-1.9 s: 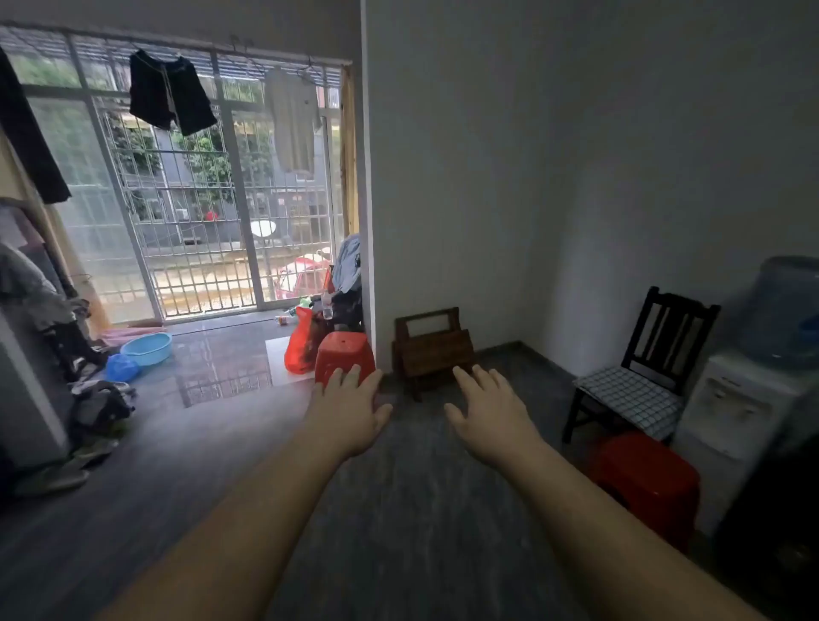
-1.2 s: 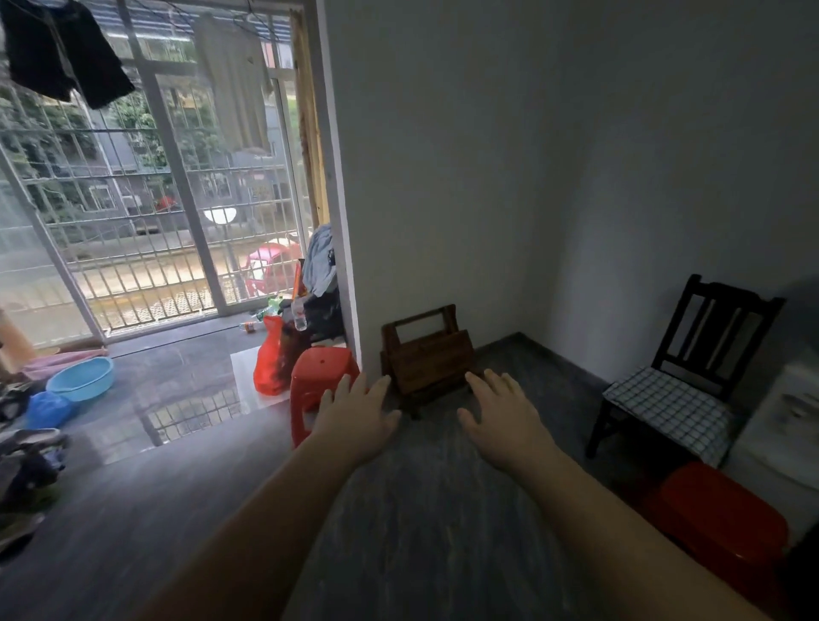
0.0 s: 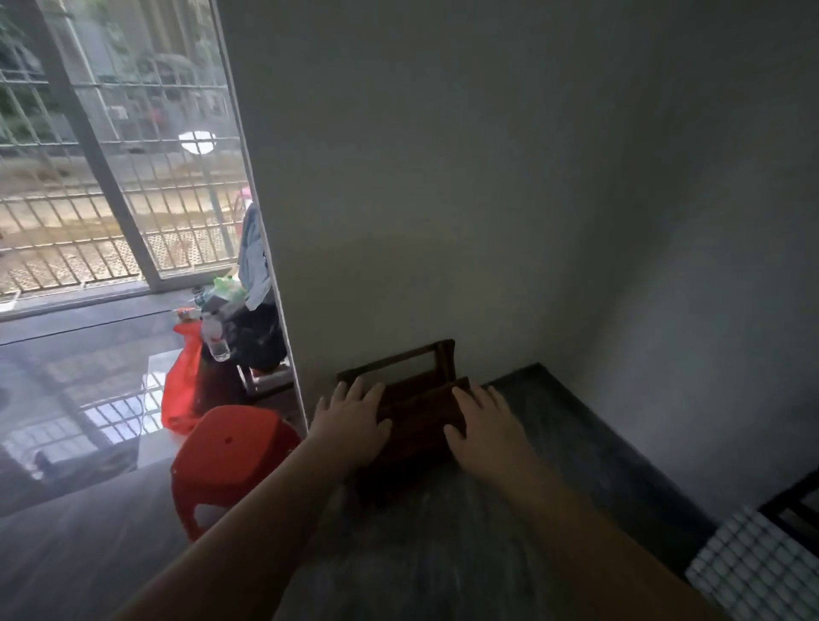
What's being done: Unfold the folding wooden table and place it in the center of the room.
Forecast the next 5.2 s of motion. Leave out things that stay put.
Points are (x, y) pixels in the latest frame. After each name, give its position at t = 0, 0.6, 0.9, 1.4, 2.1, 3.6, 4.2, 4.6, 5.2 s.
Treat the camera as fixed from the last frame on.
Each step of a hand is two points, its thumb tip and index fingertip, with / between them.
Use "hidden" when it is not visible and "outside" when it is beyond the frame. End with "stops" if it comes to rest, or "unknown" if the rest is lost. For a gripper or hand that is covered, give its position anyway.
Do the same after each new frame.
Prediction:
folding wooden table: (412, 416) (412, 416) (412, 416) (412, 416) (409, 411) (433, 447) (398, 595) outside outside
left hand: (390, 417)/(380, 376) (427, 338)/(412, 325) (428, 331)/(411, 333) (407, 374)/(398, 366) (376, 366)/(378, 367) (410, 438)/(419, 428) outside outside outside
right hand: (446, 418)/(458, 381) (462, 329)/(460, 313) (455, 321)/(451, 310) (424, 357)/(423, 351) (420, 348)/(417, 355) (449, 379)/(450, 382) (387, 516)/(393, 522) outside outside

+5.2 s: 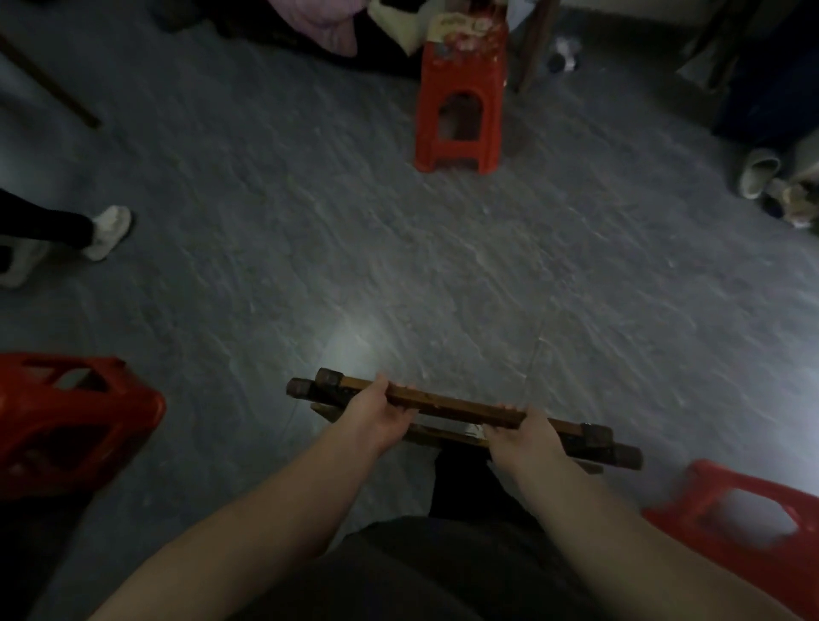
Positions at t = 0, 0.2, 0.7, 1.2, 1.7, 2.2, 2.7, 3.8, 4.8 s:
folding wooden table: (454, 417) (474, 370) (503, 280) (486, 248) (432, 247) (385, 232) (351, 243) (354, 265) (363, 271)
left hand: (386, 373)/(398, 381) (419, 325)/(430, 328) (465, 212)/(473, 216) (499, 160)/(498, 162) (478, 177)/(472, 191) (438, 176)/(426, 180) (382, 219)/(372, 220) (379, 246)/(379, 253) (262, 170)/(285, 171)
right hand: (518, 401)/(509, 401) (538, 354)/(532, 354) (559, 268)/(553, 268) (520, 253)/(511, 251) (418, 240)/(424, 236) (339, 181)/(338, 197) (322, 199)/(308, 196) (329, 220)/(326, 222) (234, 208)/(258, 227)

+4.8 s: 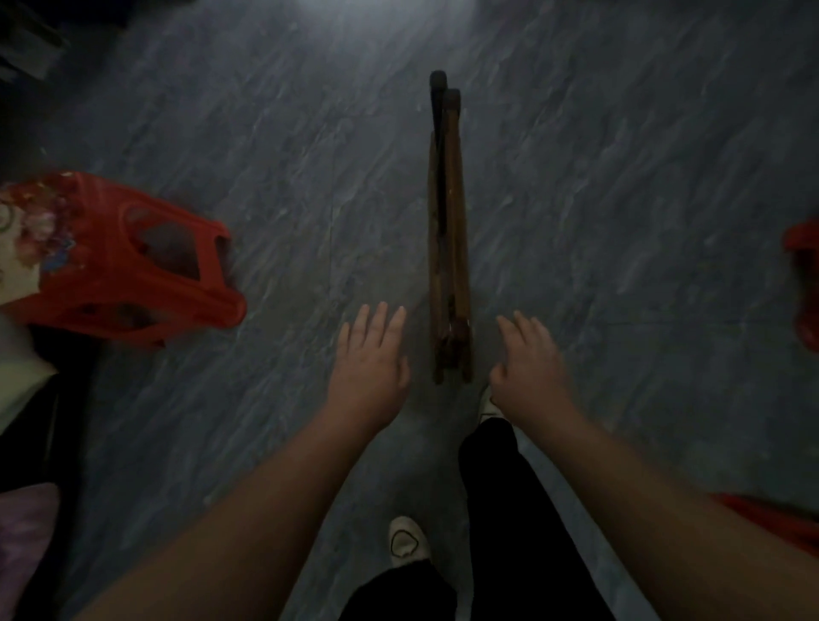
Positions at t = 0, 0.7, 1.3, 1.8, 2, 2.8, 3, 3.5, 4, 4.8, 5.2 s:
folding wooden table: (449, 243) (449, 243) (457, 270) (464, 270) (468, 269) (432, 246) (427, 237) (426, 222) (413, 212) (425, 212) (445, 216)
left hand: (405, 358)/(397, 307) (420, 416)/(408, 373) (450, 375)/(433, 332) (440, 378)/(425, 333) (427, 376)/(411, 333) (322, 376)/(321, 332) (302, 376)/(310, 329) (277, 378)/(294, 311) (253, 366)/(274, 296) (337, 384)/(339, 302) (377, 382)/(374, 303)
right hand: (500, 370)/(505, 325) (491, 428)/(499, 382) (452, 373)/(471, 330) (489, 374)/(499, 331) (511, 374)/(518, 328) (548, 368)/(533, 315) (564, 366)/(534, 311) (572, 353)/(534, 293) (552, 334)/(511, 276) (498, 350)/(470, 293) (498, 356)/(474, 300)

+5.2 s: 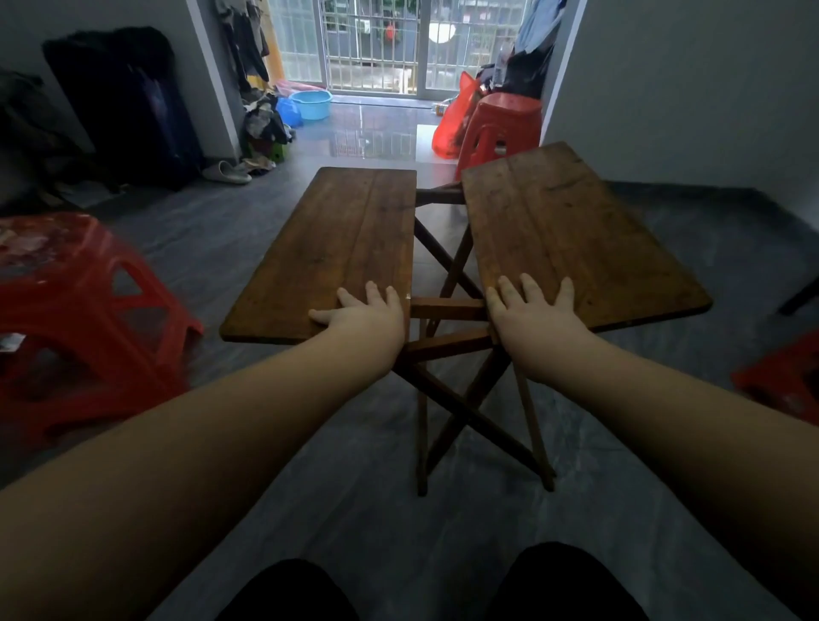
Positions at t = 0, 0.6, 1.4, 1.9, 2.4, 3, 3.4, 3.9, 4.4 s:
folding wooden table: (448, 262) (489, 287) (510, 324) (513, 328) (515, 333) (517, 325) (518, 312) (521, 307) (518, 298)
left hand: (376, 376)/(385, 287) (411, 382)/(428, 312) (466, 427)/(473, 364) (475, 430)/(485, 371) (503, 442)/(504, 390) (506, 437)/(504, 384) (507, 428)/(504, 379) (506, 431)/(502, 384) (482, 428)/(483, 368)
right hand: (518, 348)/(490, 283) (538, 380)/(521, 314) (507, 431)/(517, 370) (507, 439)/(518, 378) (502, 444)/(516, 385) (500, 437)/(516, 386) (502, 428)/(515, 384) (553, 445)/(554, 378) (579, 457)/(580, 387)

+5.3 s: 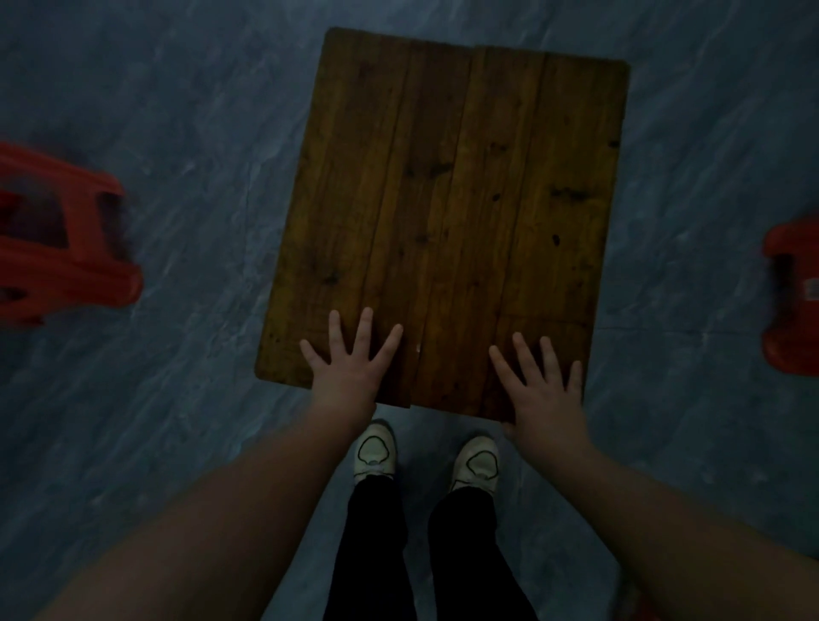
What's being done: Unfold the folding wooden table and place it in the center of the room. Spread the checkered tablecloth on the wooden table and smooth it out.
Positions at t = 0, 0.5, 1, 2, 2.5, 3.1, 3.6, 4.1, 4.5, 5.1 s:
folding wooden table: (448, 220) (453, 173) (448, 117) (447, 87) (455, 85) stops
left hand: (369, 393)/(397, 320) (391, 347)/(415, 268) (398, 294)/(419, 213) (400, 267)/(416, 185) (408, 174)/(409, 95) (416, 153)/(420, 81) (410, 86)/(399, 39) unknown
right hand: (496, 418)/(497, 343) (520, 353)/(514, 280) (522, 296)/(516, 221) (517, 261)/(514, 194) (492, 158)/(500, 96) (478, 151)/(488, 82) (509, 78)/(521, 36) unknown

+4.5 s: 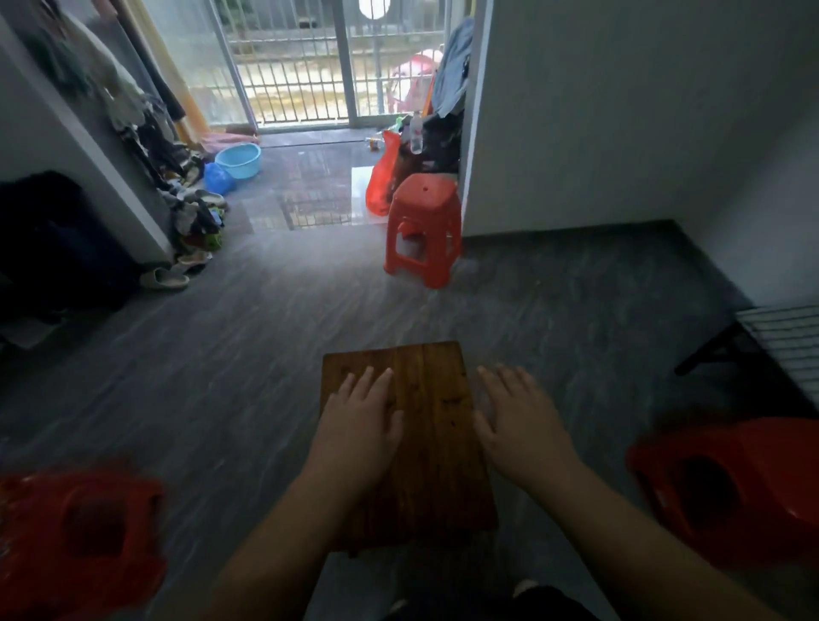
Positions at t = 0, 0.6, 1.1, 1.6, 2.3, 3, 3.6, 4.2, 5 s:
white checkered tablecloth: hidden outside outside outside outside outside outside outside (683, 172)
left hand: (400, 407)/(386, 363) (709, 325)/(691, 287) (816, 274)/(805, 245) (811, 211)/(817, 195) outside (740, 336)/(778, 332) (805, 298)/(809, 303) outside (663, 135)/(671, 131)
right hand: (474, 410)/(482, 372) (804, 349)/(811, 316) outside outside outside (779, 365)/(806, 354) outside outside (741, 152)/(727, 149)

